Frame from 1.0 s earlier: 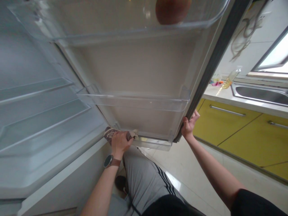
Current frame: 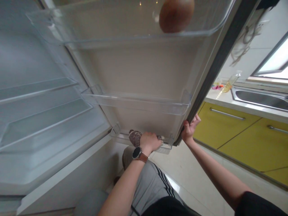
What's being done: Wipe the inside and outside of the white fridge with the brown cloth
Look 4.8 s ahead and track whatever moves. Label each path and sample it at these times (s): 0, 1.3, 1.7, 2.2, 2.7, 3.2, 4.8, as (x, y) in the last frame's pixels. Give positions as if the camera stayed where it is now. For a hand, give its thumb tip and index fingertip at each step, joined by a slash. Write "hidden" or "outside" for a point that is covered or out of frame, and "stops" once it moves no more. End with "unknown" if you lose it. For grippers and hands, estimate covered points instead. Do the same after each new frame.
brown patterned cloth: (143, 139) (126, 135) (125, 136) (125, 136) (126, 136) (126, 137) (127, 128)
left hand: (163, 141)/(158, 141) (135, 133)/(131, 135) (136, 133)/(131, 135) (136, 133)/(131, 135) (136, 133)/(131, 136) (136, 134)/(131, 136) (126, 123)/(126, 128)

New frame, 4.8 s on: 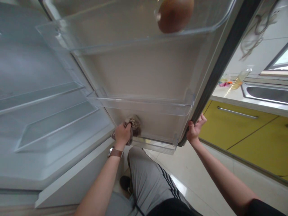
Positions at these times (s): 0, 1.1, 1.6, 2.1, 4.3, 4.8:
brown patterned cloth: (131, 129) (160, 142) (136, 135) (161, 143) (128, 146) (143, 170)
left hand: (130, 124)/(130, 129) (168, 142)/(162, 146) (141, 133)/(137, 137) (168, 143)/(163, 145) (119, 136)/(130, 134) (135, 160)/(144, 159)

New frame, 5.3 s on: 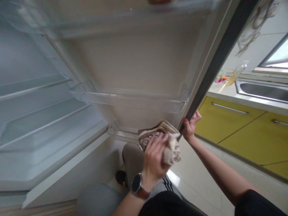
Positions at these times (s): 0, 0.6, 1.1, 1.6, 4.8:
brown patterned cloth: (161, 140) (169, 151) (151, 148) (135, 145) (153, 94)
left hand: (167, 156)/(167, 142) (184, 168)/(177, 158) unknown

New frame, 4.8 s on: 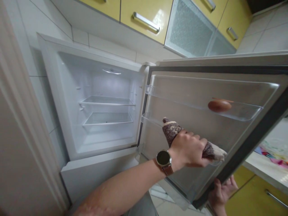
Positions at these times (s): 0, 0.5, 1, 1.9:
brown patterned cloth: (191, 142) (152, 120) (150, 119) (152, 119)
left hand: (214, 159)/(201, 147) (162, 126)/(159, 122) (160, 124)/(157, 122) (166, 124)/(159, 122)

